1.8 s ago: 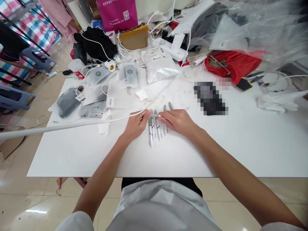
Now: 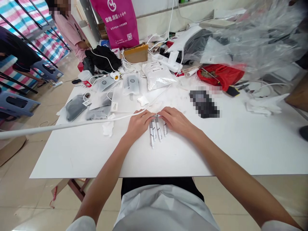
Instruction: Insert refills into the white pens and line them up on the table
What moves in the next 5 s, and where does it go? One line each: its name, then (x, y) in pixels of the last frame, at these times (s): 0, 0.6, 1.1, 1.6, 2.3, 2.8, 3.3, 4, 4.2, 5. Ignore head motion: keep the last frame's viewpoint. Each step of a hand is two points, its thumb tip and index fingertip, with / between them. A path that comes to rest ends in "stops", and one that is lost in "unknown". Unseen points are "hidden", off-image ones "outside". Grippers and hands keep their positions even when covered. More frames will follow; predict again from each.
white pen with grey grip: (158, 115) (158, 115) hidden hidden (159, 116) (170, 105) (161, 114) (166, 116) (167, 114) (166, 117)
thin black pen refill: hidden (158, 115) (158, 110) (158, 111) (155, 117) (147, 110) (146, 109) (149, 111) (148, 110) (149, 114)
left hand: (154, 117)/(155, 116) (153, 117)/(154, 115) (146, 113)/(149, 111) (149, 113)/(149, 115) (153, 118)/(154, 118) (145, 113)/(149, 113) (153, 110)/(151, 114) (156, 113)/(154, 114) (155, 112)/(153, 113) (152, 118)/(161, 113)
right hand: (162, 117)/(158, 116) (163, 115)/(160, 115) (169, 110)/(165, 110) (168, 111)/(165, 111) (160, 118)/(159, 116) (167, 108)/(166, 105) (159, 115)/(160, 113) (162, 115)/(160, 116) (163, 113)/(161, 114) (161, 117)/(158, 116)

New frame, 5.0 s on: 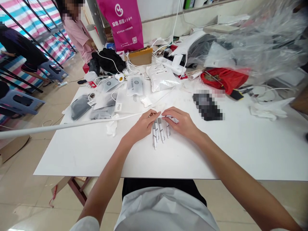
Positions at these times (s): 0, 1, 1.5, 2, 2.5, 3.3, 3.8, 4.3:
white pen with grey grip: (169, 118) (163, 118) (163, 119) (162, 119) (164, 116) (167, 114) (177, 109) (209, 105)
left hand: (155, 119)/(165, 114) (159, 120)/(161, 118) (159, 120)/(162, 119) (159, 121)/(161, 119) (159, 118)/(157, 110) (153, 113)/(151, 107) (160, 118)/(158, 115) (158, 120)/(160, 117)
right hand: (165, 118)/(161, 117) (164, 120)/(160, 119) (162, 121)/(162, 120) (164, 120)/(163, 121) (164, 116)/(164, 121) (166, 114)/(166, 117) (176, 106)/(174, 110) (237, 84)/(219, 106)

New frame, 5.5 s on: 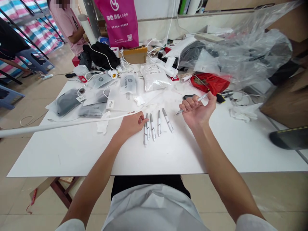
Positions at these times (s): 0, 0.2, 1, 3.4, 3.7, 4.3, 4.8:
white pen with grey grip: (145, 133) (144, 133) (144, 134) (153, 132) (155, 117) (151, 113) (156, 110)
left hand: (147, 119)/(143, 122) (146, 119)/(142, 122) (144, 121)/(141, 124) (157, 113)/(162, 112) (146, 104)/(147, 105) (148, 109)/(144, 105) (149, 110)/(146, 108)

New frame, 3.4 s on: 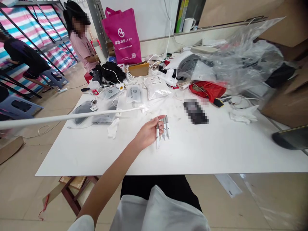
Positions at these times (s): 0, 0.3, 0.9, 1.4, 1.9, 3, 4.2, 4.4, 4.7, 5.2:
white pen with grey grip: (157, 134) (159, 121) (155, 120) (158, 117) (157, 118) (146, 114) (153, 118) (154, 119) (153, 119) hidden
left hand: (160, 118)/(164, 117) (150, 111)/(151, 112) (152, 115)/(149, 112) (153, 116)/(151, 114) (152, 115)/(150, 117) (150, 113)/(148, 114) (155, 118)/(153, 116) (154, 118)/(154, 117) (154, 119)/(155, 116) (153, 121)/(161, 116)

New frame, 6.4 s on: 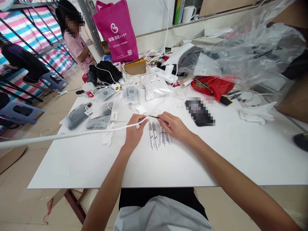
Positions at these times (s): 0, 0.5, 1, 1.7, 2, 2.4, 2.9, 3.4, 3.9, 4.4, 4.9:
white pen with grey grip: (139, 125) (138, 125) (139, 123) hidden hidden hidden hidden hidden hidden (160, 121) (163, 117)
left hand: (147, 119)/(147, 118) (149, 121)/(149, 118) (149, 121)/(150, 119) (152, 114)/(151, 118) (153, 113)/(152, 117) (155, 115)/(150, 120) (151, 113)/(150, 118) (150, 118)/(149, 120) (149, 122)/(149, 123) (143, 125)/(151, 124) (145, 123)/(149, 124)
right hand: (160, 120)/(156, 121) (160, 123)/(157, 123) (159, 123)/(157, 124) (159, 120)/(155, 121) (159, 120)/(156, 121) (159, 121)/(154, 121) (159, 120)/(155, 121) (158, 121)/(153, 121) (158, 122)/(155, 121) (159, 124)/(156, 122) (159, 118)/(162, 115)

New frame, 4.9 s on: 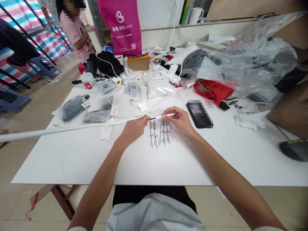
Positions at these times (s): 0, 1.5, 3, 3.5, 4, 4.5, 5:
white pen with grey grip: (166, 116) (165, 115) (164, 117) (163, 118) (164, 116) (163, 118) (162, 121)
left hand: (147, 120)/(150, 122) (152, 116)/(156, 117) (151, 116)/(149, 112) (149, 115)/(147, 111) (153, 118)/(150, 113) (152, 118)/(150, 113) (155, 120)/(153, 115)
right hand: (162, 117)/(165, 113) (163, 118)/(167, 108) (160, 120)/(162, 116) (158, 119)/(157, 120) (160, 118)/(159, 118) (162, 119)/(160, 118) (161, 121)/(158, 121)

